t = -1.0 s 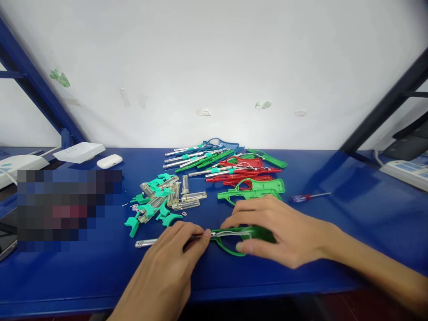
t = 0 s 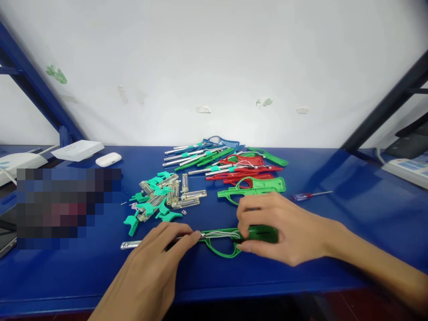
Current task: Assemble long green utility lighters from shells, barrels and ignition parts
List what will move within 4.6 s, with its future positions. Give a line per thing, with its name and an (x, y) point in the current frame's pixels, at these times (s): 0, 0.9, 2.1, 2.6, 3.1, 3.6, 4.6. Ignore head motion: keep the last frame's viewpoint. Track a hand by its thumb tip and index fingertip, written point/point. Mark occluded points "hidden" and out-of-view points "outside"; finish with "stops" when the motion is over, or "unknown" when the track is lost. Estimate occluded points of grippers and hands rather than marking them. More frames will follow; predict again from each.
left hand: (173, 241)/(202, 235) (174, 243)/(203, 237) (196, 243)/(220, 235) (196, 241)/(218, 232) (197, 240)/(219, 234) (201, 237)/(220, 234) (201, 235)/(221, 234)
right hand: (238, 249)/(250, 244) (242, 243)/(246, 243) (242, 250)/(246, 247) (243, 235)/(241, 232) (241, 233)/(236, 232) (256, 231)/(242, 231) (247, 234)/(241, 234)

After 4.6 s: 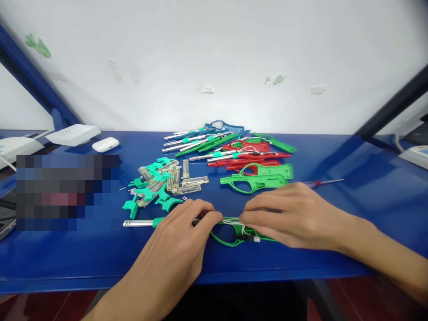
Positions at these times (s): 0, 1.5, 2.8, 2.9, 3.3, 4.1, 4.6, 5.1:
left hand: (202, 221)/(223, 221) (214, 227)/(225, 227) (212, 225)/(226, 227) (211, 226)/(226, 227) (212, 226)/(226, 228) (210, 229)/(225, 231) (210, 230)/(225, 231) (213, 229)/(224, 230)
right hand: (251, 221)/(244, 221) (252, 226)/(244, 223) (252, 227)/(242, 224) (252, 227)/(242, 224) (253, 227)/(242, 225) (253, 227)/(235, 226) stops

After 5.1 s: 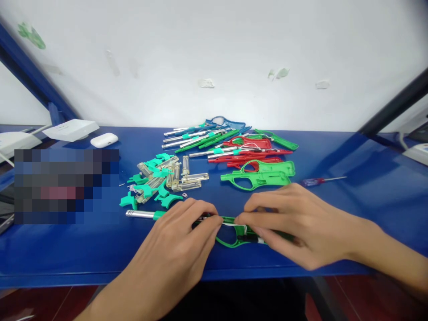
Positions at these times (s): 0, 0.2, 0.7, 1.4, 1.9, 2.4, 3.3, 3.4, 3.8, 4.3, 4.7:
left hand: (213, 226)/(225, 227) (209, 225)/(224, 225) (207, 223)/(224, 220) (214, 227)/(225, 227) (227, 248)/(241, 237) (228, 250)/(242, 243) (227, 248)/(238, 241) (227, 250)/(237, 241) (221, 247)/(236, 241) (179, 204)/(195, 198) (175, 193)/(179, 197)
right hand: (256, 224)/(236, 225) (257, 215)/(238, 212) (265, 243)/(255, 241) (270, 240)/(252, 239) (273, 242)/(253, 239) (270, 249)/(249, 241) (271, 245)/(256, 244) (269, 245)/(255, 244) (271, 246)/(257, 248) (270, 244)/(256, 245) (270, 243)/(254, 241)

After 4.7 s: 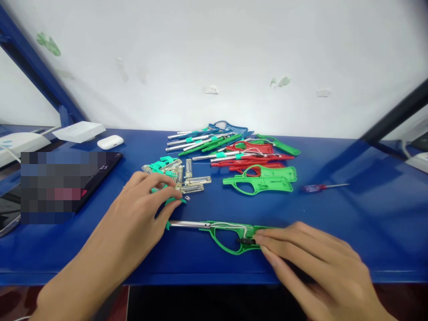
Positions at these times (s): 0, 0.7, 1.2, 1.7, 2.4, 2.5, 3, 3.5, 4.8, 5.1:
green lighter shell with metal barrel: (223, 228) (222, 225) (223, 225) (221, 224) (231, 233) (233, 235) (228, 228) (230, 229) (234, 233) (234, 231)
teal plastic trigger: (174, 201) (239, 254) (237, 252) (236, 250) (220, 234) (224, 234) (233, 239) (239, 242) (245, 247) (244, 244)
left hand: (179, 196)/(182, 199) (242, 255)/(238, 240) (228, 251)/(240, 257) (229, 246)/(239, 250) (208, 229)/(225, 225) (210, 231)/(230, 226) (211, 233)/(230, 244) (221, 236)/(230, 241) (219, 241)/(238, 242) (219, 236)/(236, 238)
right hand: (272, 247)/(256, 245) (250, 242)/(245, 244) (250, 243)/(241, 244) (254, 231)/(248, 239) (255, 232)/(256, 239) (256, 231)/(256, 239) (258, 233)/(257, 240) (261, 237)/(261, 243) (256, 243)/(270, 257) (257, 239)/(266, 251)

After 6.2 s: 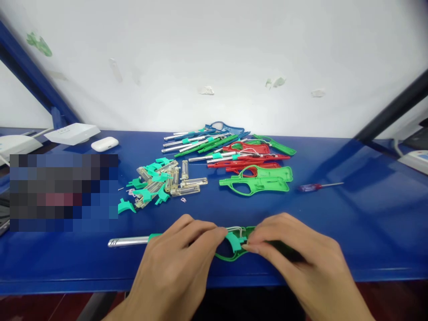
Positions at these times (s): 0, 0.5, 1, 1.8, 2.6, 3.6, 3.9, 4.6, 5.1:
green lighter shell with metal barrel: (226, 232) (224, 230) (224, 230) (224, 231) (219, 232) (215, 235) stops
teal plastic trigger: (233, 241) (230, 239) (230, 238) (227, 238) (225, 237) (232, 242) stops
left hand: (206, 234)/(227, 235) (204, 235)/(223, 230) (204, 228)/(220, 231) (193, 227)/(214, 243) (218, 249)/(218, 224) (219, 252)/(234, 235) (219, 255)/(235, 240) stops
right hand: (250, 237)/(253, 250) (247, 238)/(246, 246) (250, 239)/(244, 248) (248, 241)/(231, 243) (251, 250)/(228, 240) (258, 243)/(252, 253) (260, 243)/(252, 254) (271, 246)/(248, 248) (255, 244)/(251, 247)

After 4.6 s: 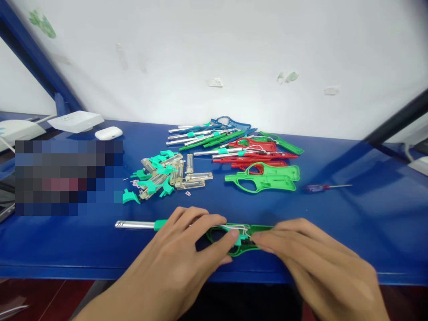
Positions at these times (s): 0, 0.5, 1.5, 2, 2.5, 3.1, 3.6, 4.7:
left hand: (227, 251)/(243, 234) (228, 253)/(243, 236) (223, 247)/(240, 236) (226, 250)/(242, 237) (228, 249)/(240, 240) (221, 245)/(244, 235) (216, 245)/(238, 242) (203, 247)/(236, 241)
right hand: (279, 244)/(255, 245) (262, 241)/(258, 244) (254, 233)/(253, 242) (251, 237)/(255, 247) (249, 238)/(257, 242) (253, 242)/(248, 244) (251, 243)/(248, 243) (261, 254)/(249, 245)

